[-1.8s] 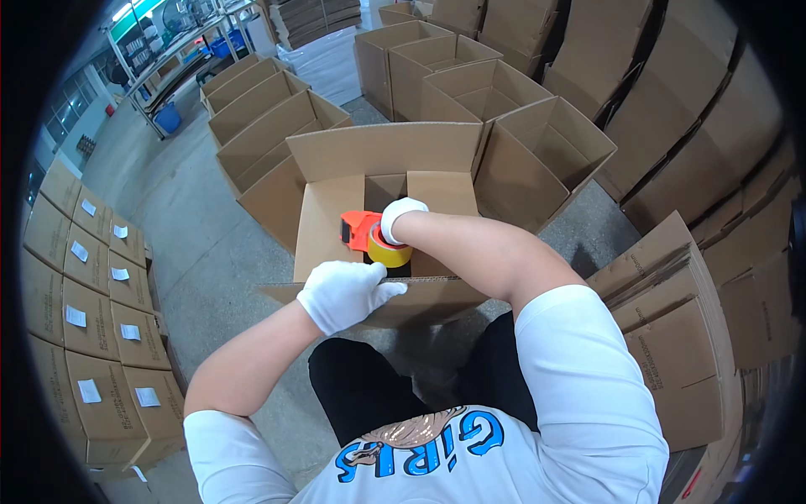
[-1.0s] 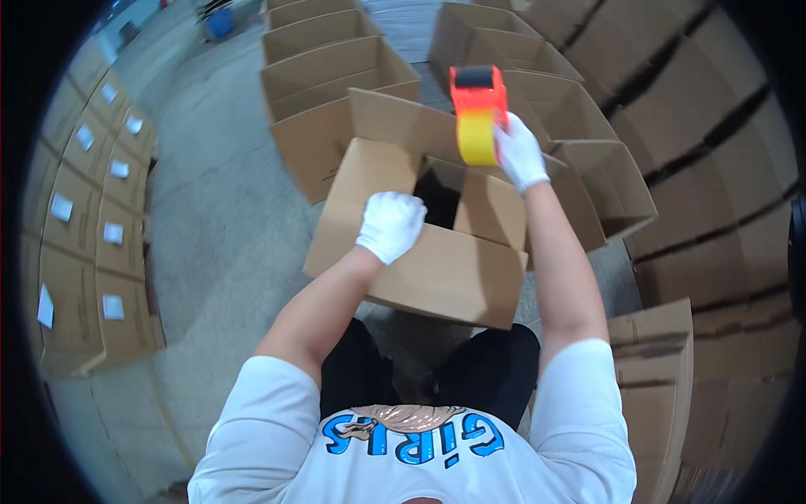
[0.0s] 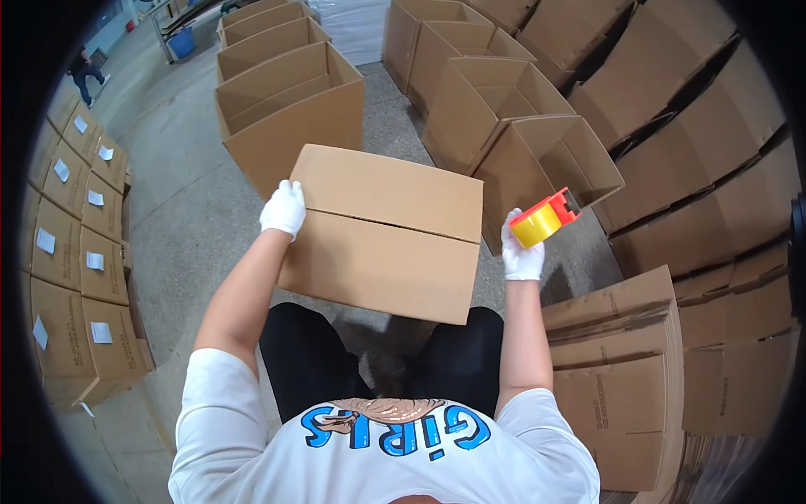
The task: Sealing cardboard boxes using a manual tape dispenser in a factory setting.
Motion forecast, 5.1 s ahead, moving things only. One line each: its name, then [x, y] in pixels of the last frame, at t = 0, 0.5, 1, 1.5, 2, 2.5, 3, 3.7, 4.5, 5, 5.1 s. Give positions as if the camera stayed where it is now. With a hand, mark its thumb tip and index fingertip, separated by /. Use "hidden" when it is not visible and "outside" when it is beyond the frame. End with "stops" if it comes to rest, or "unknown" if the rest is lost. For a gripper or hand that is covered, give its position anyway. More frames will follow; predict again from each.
brown cardboard box: [384, 229] [375, 235] [360, 236] [344, 230] [360, 239] [365, 245] [343, 249] [339, 251] [339, 251] [338, 243] [330, 245]
orange tape dispenser with yellow roll: [543, 219] [505, 220] [413, 143] [421, 85] [387, 159] [346, 178] [327, 191] [311, 189] [327, 208] stops
left hand: [296, 184]/[289, 191] [288, 196]/[282, 197] [293, 195]/[289, 198] [309, 189]/[304, 186] [300, 190]/[300, 183] [299, 189]/[301, 192] [293, 195]/[295, 187] [286, 161]/[306, 168] [268, 200]/[272, 207] [280, 205]/[285, 208] [291, 196]/[297, 193]
right hand: [535, 222]/[526, 213] [507, 233]/[509, 215] [436, 136]/[429, 136] [418, 103]/[413, 101] [396, 169]/[397, 146] [354, 190]/[350, 159] [336, 201]/[337, 174] [313, 200]/[322, 178] [338, 220]/[346, 190] stops

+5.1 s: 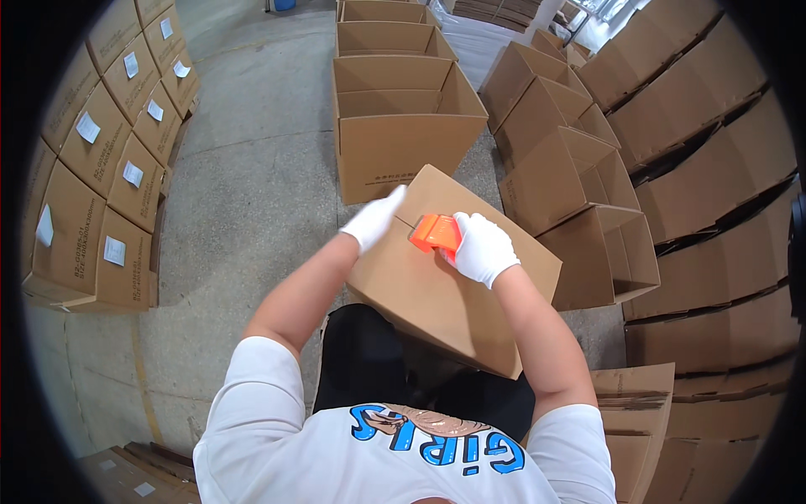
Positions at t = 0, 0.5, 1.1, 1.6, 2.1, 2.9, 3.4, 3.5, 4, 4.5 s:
brown cardboard box: [450, 275] [472, 280] [473, 277] [477, 294] [468, 283] [466, 282] [507, 314] [512, 307] [512, 298] [512, 291]
orange tape dispenser with yellow roll: [437, 234] [544, 294] [547, 330] [550, 362] [523, 345] [528, 255] [558, 322] [550, 332] [529, 338] [531, 355]
left hand: [398, 204]/[398, 202] [434, 243]/[418, 205] [529, 340]/[526, 285] [511, 349]/[530, 324] [508, 354]/[518, 334] [478, 412]/[481, 406] [451, 320]/[433, 284] [461, 294]/[448, 261] [478, 341]/[495, 315] [477, 344]/[502, 330]
right hand: [447, 250]/[461, 226] [544, 310]/[555, 282] [540, 340]/[555, 329] [546, 376]/[563, 355] [525, 358]/[533, 347] [533, 268]/[531, 263] [552, 338]/[549, 333] [547, 347]/[545, 340] [528, 352]/[530, 344] [528, 364]/[534, 351]

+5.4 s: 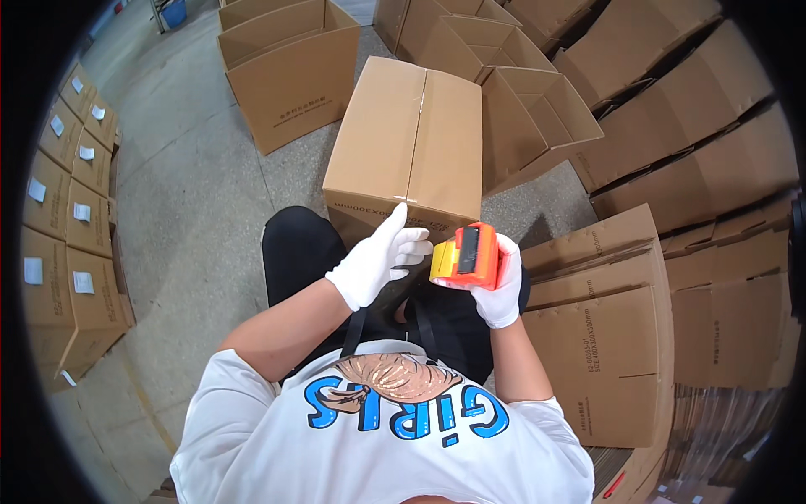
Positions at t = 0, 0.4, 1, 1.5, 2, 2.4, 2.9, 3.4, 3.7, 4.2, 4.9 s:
orange tape dispenser with yellow roll: [466, 258] [465, 260] [485, 260] [463, 260] [456, 253] [440, 256] [536, 237] [528, 234] [517, 236] [500, 235] [513, 237]
left hand: [403, 207]/[428, 235] [402, 216]/[433, 233] [395, 226]/[427, 236] [392, 230]/[428, 241] [386, 210]/[433, 233] [406, 227]/[414, 235] [304, 174]/[304, 181] [300, 178]/[298, 188] [307, 185]/[307, 193] [324, 204]/[324, 220] [336, 183]/[330, 191]
right hand: [460, 276]/[485, 238] [462, 278]/[486, 237] [482, 282]/[497, 236] [459, 273]/[484, 234] [460, 266]/[476, 228] [457, 264]/[466, 231] [553, 245]/[553, 218] [542, 242]/[542, 214] [532, 244]/[531, 217] [512, 243]/[515, 218] [518, 245]/[523, 227]

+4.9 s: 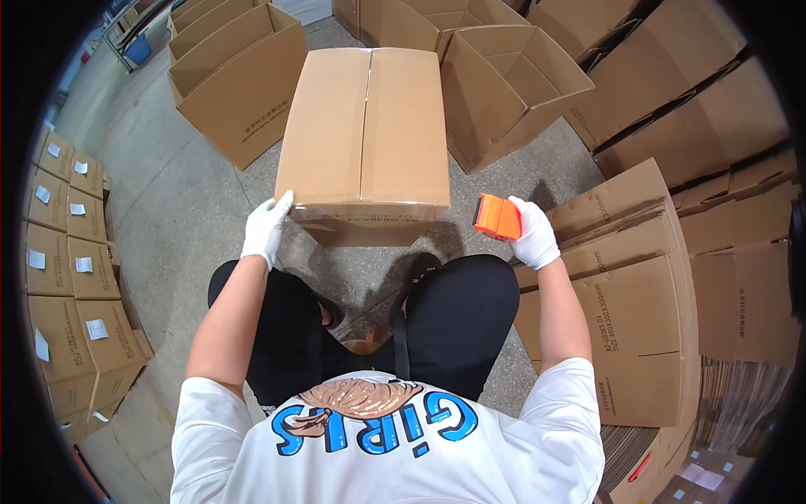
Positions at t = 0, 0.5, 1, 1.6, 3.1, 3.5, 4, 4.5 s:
brown cardboard box: [365, 145] [366, 141] [367, 142] [371, 142] [380, 138] [384, 140] [388, 144] [387, 146]
orange tape dispenser with yellow roll: [497, 217] [509, 211] [481, 212] [468, 217] [459, 185] [465, 188] [453, 186] [452, 184]
left hand: [291, 194]/[291, 201] [285, 190]/[284, 198] [286, 192]/[290, 200] [284, 190]/[284, 194] [424, 213]/[421, 210] [421, 216]/[422, 213] [411, 219]/[417, 220] [397, 214]/[408, 222]
right hand: [505, 225]/[507, 203] [521, 220]/[520, 192] [497, 223]/[491, 195] [485, 215]/[476, 206] [459, 193]/[451, 188] [463, 190]/[453, 186] [453, 191]/[447, 189] [454, 190]/[448, 189]

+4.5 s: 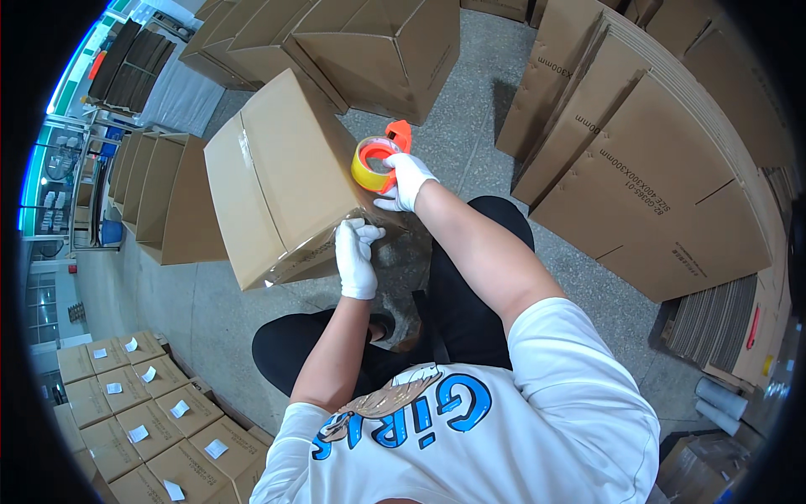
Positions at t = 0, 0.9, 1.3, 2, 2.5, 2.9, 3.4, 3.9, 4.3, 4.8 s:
orange tape dispenser with yellow roll: [380, 157] [291, 177] stops
left hand: [342, 224]/[361, 222] [347, 228]/[358, 232] [347, 222]/[360, 231] [346, 223]/[362, 224] [350, 223]/[361, 230] [348, 223]/[361, 226] [344, 223]/[358, 220] [392, 227]/[385, 221] [384, 218]/[385, 218] [378, 219]/[377, 227]
right hand: [385, 162]/[387, 162] [345, 138]/[351, 148] [379, 197]/[372, 211] [388, 211]/[380, 199] [391, 197]/[384, 189] [384, 203]/[378, 195] [383, 201]/[378, 195] [382, 202]/[376, 195] [382, 202]/[376, 197] [371, 203]/[370, 192]

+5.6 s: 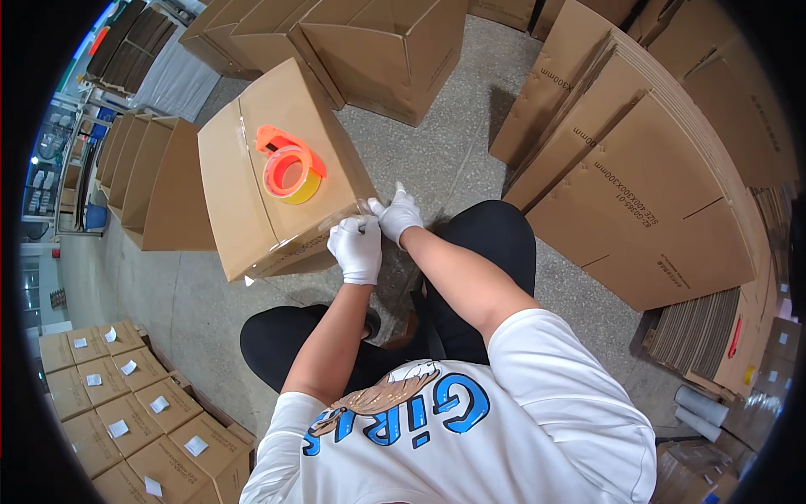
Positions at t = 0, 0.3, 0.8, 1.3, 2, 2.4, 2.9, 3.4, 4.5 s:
brown cardboard box: [285, 173] [282, 173] [279, 176] [269, 184] [248, 208] [239, 212] [238, 215] [244, 212] [253, 203]
left hand: [370, 218]/[367, 226] [367, 229]/[364, 226] [228, 291]/[227, 283] [232, 260]/[224, 247] [270, 248]/[238, 238] [268, 265]/[239, 242] [249, 270]/[237, 236] [244, 268]/[218, 233] [243, 273]/[235, 251]
right hand: [366, 197]/[401, 181] [359, 181]/[377, 171] [354, 199]/[371, 172] [363, 195]/[386, 166] [246, 242]/[252, 239] [276, 251]/[257, 242] [312, 237]/[281, 227] [343, 217]/[347, 186] [382, 188]/[386, 186]

